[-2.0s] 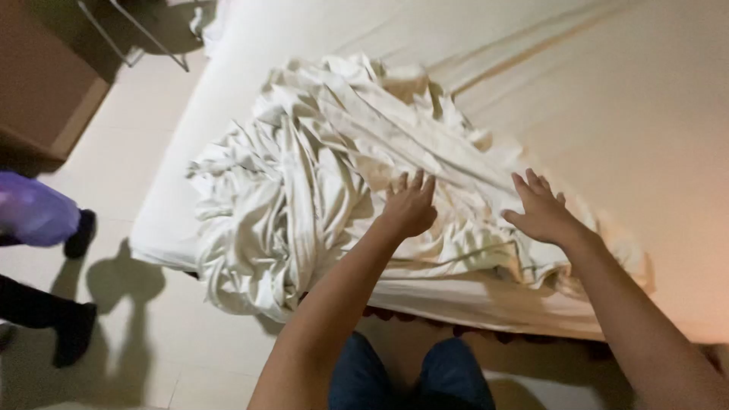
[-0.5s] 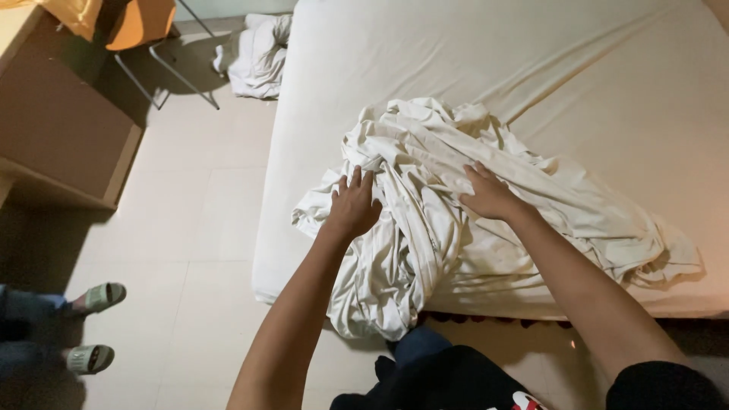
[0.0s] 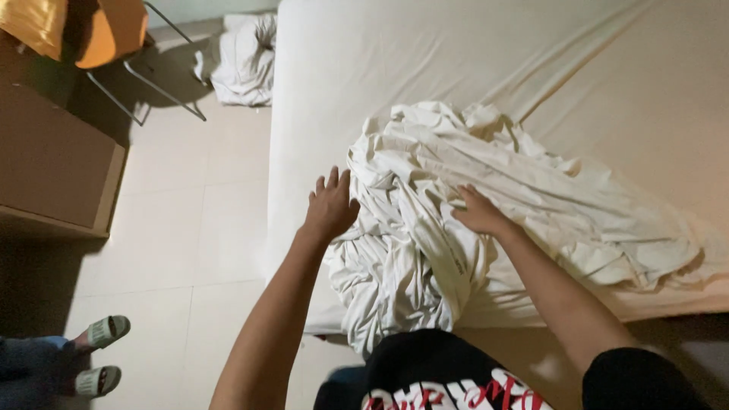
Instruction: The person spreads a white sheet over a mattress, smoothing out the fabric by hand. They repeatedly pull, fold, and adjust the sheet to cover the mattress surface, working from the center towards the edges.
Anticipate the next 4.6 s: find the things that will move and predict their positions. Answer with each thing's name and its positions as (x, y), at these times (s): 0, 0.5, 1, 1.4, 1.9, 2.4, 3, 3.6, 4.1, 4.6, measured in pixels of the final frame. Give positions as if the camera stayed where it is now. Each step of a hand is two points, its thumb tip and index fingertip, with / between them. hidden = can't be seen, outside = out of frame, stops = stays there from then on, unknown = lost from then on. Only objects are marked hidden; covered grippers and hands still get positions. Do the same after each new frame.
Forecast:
left hand: (355, 203)/(346, 170) (370, 194)/(376, 166) (325, 207)/(345, 183) (308, 231)/(329, 206) (269, 220)/(291, 195) (242, 142)/(263, 123) (298, 140)/(323, 126) (363, 166)/(388, 159) (387, 181)/(421, 162) (400, 177)/(411, 179)
right hand: (452, 212)/(460, 184) (455, 232)/(473, 213) (390, 277)/(418, 264) (362, 294)/(391, 282) (322, 277)/(349, 265) (292, 214)/(319, 206) (338, 208)/(369, 210) (372, 209)/(402, 214) (397, 210)/(425, 211) (405, 212)/(437, 200)

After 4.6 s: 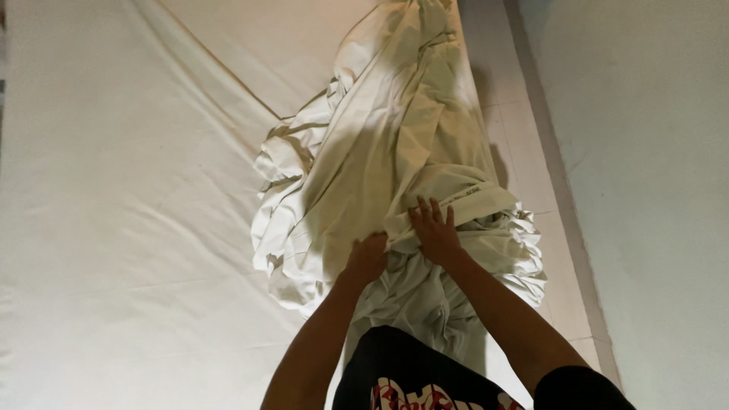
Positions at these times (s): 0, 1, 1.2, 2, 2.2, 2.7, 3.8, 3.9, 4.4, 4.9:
crumpled white bed sheet: (382, 188) (400, 211) (404, 214) (401, 225) (398, 224) (393, 217) (385, 230) (391, 219) (384, 221) (387, 233)
left hand: (383, 253)/(384, 240) (325, 302)/(334, 261) (296, 319)/(287, 273) (381, 320)/(386, 285) (352, 329)/(365, 289) (349, 349)/(318, 284) (234, 352)/(218, 316) (274, 360)/(245, 307) (372, 317)/(372, 285) (295, 352)/(304, 309)
right hand: (423, 246)/(412, 210) (421, 266)/(421, 248) (435, 270)/(436, 251) (422, 303)/(412, 277) (424, 292)/(418, 268) (423, 285)/(420, 267) (412, 296)/(409, 275) (409, 299)/(405, 274) (403, 318)/(396, 290) (413, 309)/(418, 273)

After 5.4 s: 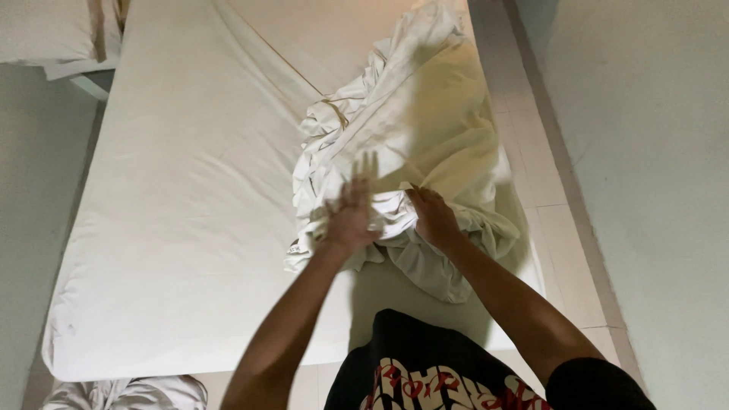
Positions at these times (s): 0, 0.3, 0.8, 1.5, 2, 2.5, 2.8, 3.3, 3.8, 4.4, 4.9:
crumpled white bed sheet: (404, 165) (404, 162) (405, 165) (400, 166) (396, 165) (395, 168) (388, 170) (392, 165) (389, 170) (390, 160) (388, 157)
left hand: (382, 233)/(361, 173) (406, 229)/(402, 198) (367, 194)/(369, 170) (326, 225)/(310, 188) (393, 226)/(391, 193) (335, 192)/(339, 142) (262, 194)/(266, 138) (293, 243)/(295, 208) (383, 260)/(369, 224) (416, 255)/(400, 206) (400, 228)/(395, 199)
right hand: (425, 213)/(410, 190) (429, 225)/(416, 202) (430, 219)/(415, 198) (423, 223)/(423, 202) (415, 228)/(413, 205) (405, 227)/(426, 187) (416, 212)/(422, 187) (409, 238)/(404, 229) (426, 261)/(429, 217) (450, 237)/(452, 200) (431, 209)/(419, 190)

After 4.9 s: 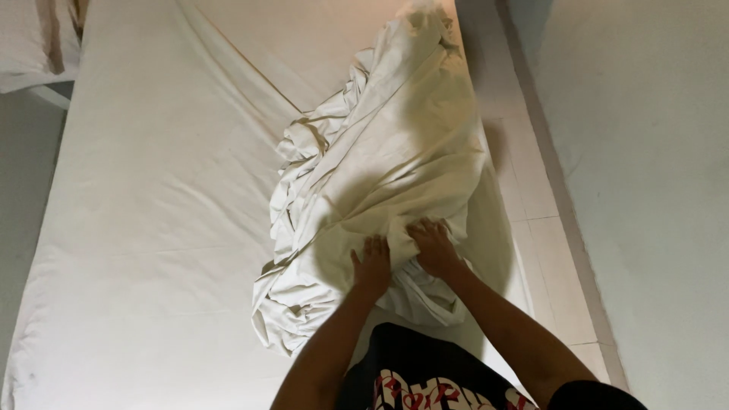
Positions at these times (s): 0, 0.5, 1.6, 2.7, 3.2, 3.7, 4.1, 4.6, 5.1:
crumpled white bed sheet: (374, 194) (375, 212) (365, 184) (368, 193) (366, 210) (364, 218) (359, 220) stops
left hand: (388, 268)/(382, 238) (356, 242)/(354, 203) (397, 249)/(398, 220) (370, 227)/(369, 203) (373, 247)/(387, 202) (364, 302)/(320, 223) (361, 265)/(357, 229) (348, 263)/(355, 199) (352, 290)/(323, 224)
right hand: (420, 250)/(407, 230) (415, 221)/(401, 200) (416, 253)/(423, 211) (392, 230)/(387, 202) (399, 232)/(403, 210) (409, 253)/(402, 239) (390, 261)/(385, 242) (382, 236)/(381, 207) (402, 245)/(381, 206)

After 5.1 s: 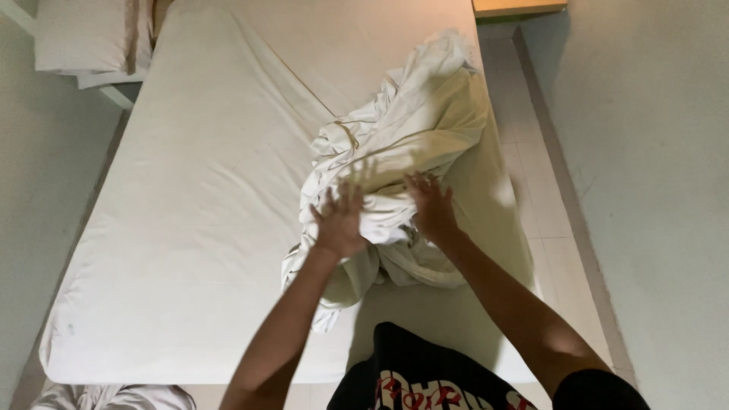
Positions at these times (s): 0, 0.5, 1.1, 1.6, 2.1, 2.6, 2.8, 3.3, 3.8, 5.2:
crumpled white bed sheet: (385, 184) (384, 185) (383, 184) (384, 185) (385, 178) (381, 163) (384, 155) (379, 147) (384, 148) (407, 204)
left hand: (376, 241)/(355, 181) (400, 248)/(380, 198) (366, 218)/(371, 176) (355, 239)/(354, 196) (371, 225)/(361, 208) (370, 199)/(361, 183) (370, 185)/(361, 172) (371, 187)/(370, 188) (385, 191)/(365, 163) (396, 274)/(375, 247)
right hand: (421, 213)/(406, 175) (414, 229)/(404, 193) (414, 224)/(410, 205) (411, 220)/(407, 211) (417, 226)/(418, 202) (399, 189)/(402, 171) (401, 185)/(399, 164) (397, 176)/(385, 154) (403, 158)/(399, 144) (460, 288)/(471, 247)

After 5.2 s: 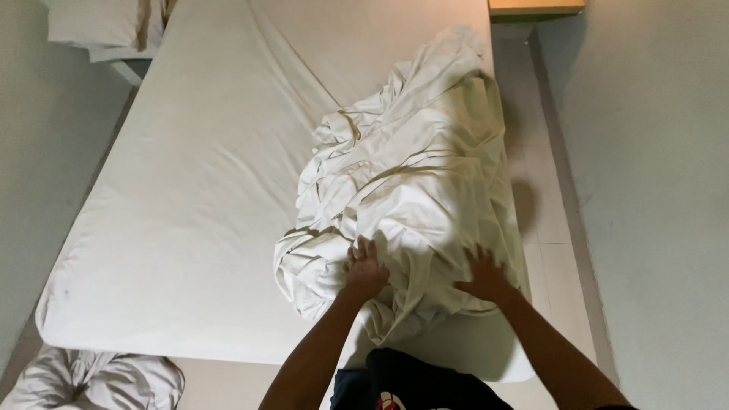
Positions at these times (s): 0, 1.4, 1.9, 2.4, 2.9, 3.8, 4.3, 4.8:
crumpled white bed sheet: (404, 199) (406, 195) (403, 196) (406, 202) (404, 204) (368, 214) (356, 236) (356, 236)
left hand: (388, 268)/(370, 239) (379, 289)/(364, 256) (372, 294)/(356, 263) (382, 290)/(379, 278) (351, 261)/(337, 236) (306, 307)/(313, 283) (267, 362)/(277, 332) (264, 359)/(273, 330)
right hand: (451, 287)/(466, 247) (482, 291)/(496, 268) (410, 290)/(402, 255) (409, 296)/(403, 292) (389, 248)/(395, 227) (344, 321)/(355, 297) (303, 391)/(324, 364) (318, 381)/(337, 351)

